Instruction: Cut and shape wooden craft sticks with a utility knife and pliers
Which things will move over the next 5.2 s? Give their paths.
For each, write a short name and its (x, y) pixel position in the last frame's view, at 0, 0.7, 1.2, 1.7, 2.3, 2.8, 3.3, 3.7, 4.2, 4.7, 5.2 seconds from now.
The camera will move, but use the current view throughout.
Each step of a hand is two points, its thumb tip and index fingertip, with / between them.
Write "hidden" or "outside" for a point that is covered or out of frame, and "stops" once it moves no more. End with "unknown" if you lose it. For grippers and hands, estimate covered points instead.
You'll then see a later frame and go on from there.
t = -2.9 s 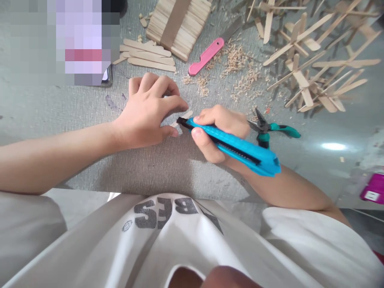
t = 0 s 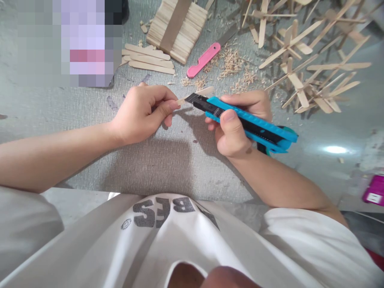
blue utility knife: hidden hidden (239, 119) (232, 137) (228, 143) (222, 148) (222, 144) (232, 139) (228, 137) (227, 140) (231, 133)
wooden craft stick: (191, 98) (191, 98) (190, 100) (175, 119) (173, 128) (174, 128) (172, 128) (186, 100) (182, 99) stops
left hand: (178, 104)/(175, 115) (177, 102)/(175, 115) (176, 99)/(171, 115) (170, 108)/(165, 117) (173, 120)/(169, 114) (170, 118)/(165, 115) (171, 116)/(166, 113) (179, 117)/(176, 97) (181, 113)/(176, 117) (181, 118)/(172, 121) (183, 118)/(174, 120)

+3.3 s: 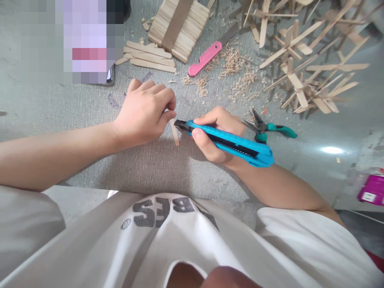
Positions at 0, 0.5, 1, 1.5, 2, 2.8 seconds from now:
blue utility knife: (224, 142) (234, 137) (229, 135) (228, 138) (233, 131) (230, 130)
wooden craft stick: (173, 126) (187, 98) (183, 97) (181, 99) (182, 96) (183, 99)
left hand: (172, 114)/(167, 111) (180, 115)/(177, 95) (182, 111)/(177, 115) (183, 116)/(174, 119) (184, 116)/(175, 118) (188, 118)/(177, 119)
right hand: (191, 133)/(195, 132) (208, 129)/(219, 112) (198, 131)/(210, 114) (194, 135)/(199, 124) (206, 130)/(225, 111) (206, 127)/(226, 104)

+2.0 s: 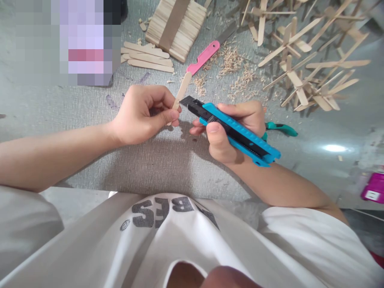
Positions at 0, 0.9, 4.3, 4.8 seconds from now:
blue utility knife: (230, 130) (227, 129) hidden (223, 143)
wooden craft stick: (179, 96) (181, 99) (171, 117) (170, 117)
left hand: (182, 116)/(173, 118) (187, 118)/(175, 119) (177, 97)/(174, 105) (174, 98)/(176, 105)

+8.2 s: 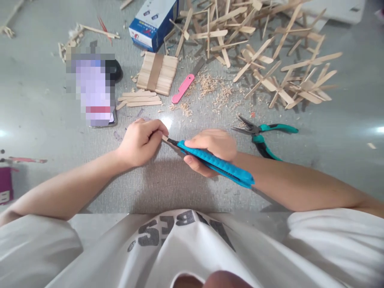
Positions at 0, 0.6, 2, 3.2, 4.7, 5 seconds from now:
blue utility knife: (210, 162) (205, 165) (200, 167) (203, 166) (200, 163) (200, 164)
left hand: (159, 131)/(165, 137) (159, 132)/(164, 140) (163, 129)/(166, 134) (166, 129)/(167, 135) (160, 125)/(165, 126) (161, 125)/(158, 134)
right hand: (184, 159)/(183, 149) (182, 167)/(178, 154) (178, 162)/(174, 155) (179, 161)/(174, 148) (186, 158)/(174, 152) (184, 157)/(175, 157)

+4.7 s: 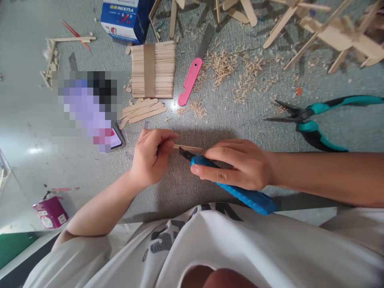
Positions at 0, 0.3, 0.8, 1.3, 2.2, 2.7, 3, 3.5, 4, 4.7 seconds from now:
blue utility knife: (227, 181) (227, 182) (219, 180) (221, 180) (226, 181) (233, 170) (232, 184) (228, 181) stops
left hand: (169, 139)/(176, 140) (171, 140)/(170, 149) (172, 136)/(164, 150) (172, 136)/(164, 150) (173, 137)/(164, 152) (170, 140)/(164, 153) (172, 138)/(167, 151) stops
right hand: (208, 172)/(192, 171) (205, 170)/(195, 176) (193, 179)/(197, 169) (195, 180)/(197, 167) (193, 178)/(198, 167) (204, 167)/(204, 160) (205, 178)/(197, 175) (200, 174)/(191, 171) (198, 173)/(191, 169) (198, 177)/(190, 166)

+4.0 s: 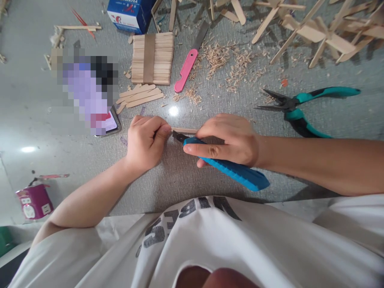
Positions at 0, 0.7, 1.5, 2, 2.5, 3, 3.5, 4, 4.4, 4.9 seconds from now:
blue utility knife: (220, 160) (221, 161) (231, 164) (231, 164) (230, 168) (220, 167) (213, 162) (211, 161) (209, 161) (208, 161)
wooden craft stick: (176, 130) (177, 133) (181, 138) (180, 138) (179, 139) (178, 135) (175, 130) stops
left hand: (168, 124)/(165, 136) (170, 127)/(164, 139) (174, 130)/(165, 142) (174, 130)/(165, 142) (174, 130)/(165, 142) (171, 128)/(161, 141) (169, 122)/(157, 138) stops
right hand: (191, 157)/(184, 152) (191, 161)/(184, 150) (196, 156)/(189, 151) (200, 157)/(189, 151) (199, 158)/(188, 152) (196, 158)/(187, 156) (196, 157)/(186, 157) (188, 161)/(195, 154) (191, 158)/(185, 152) (191, 154)/(181, 157)

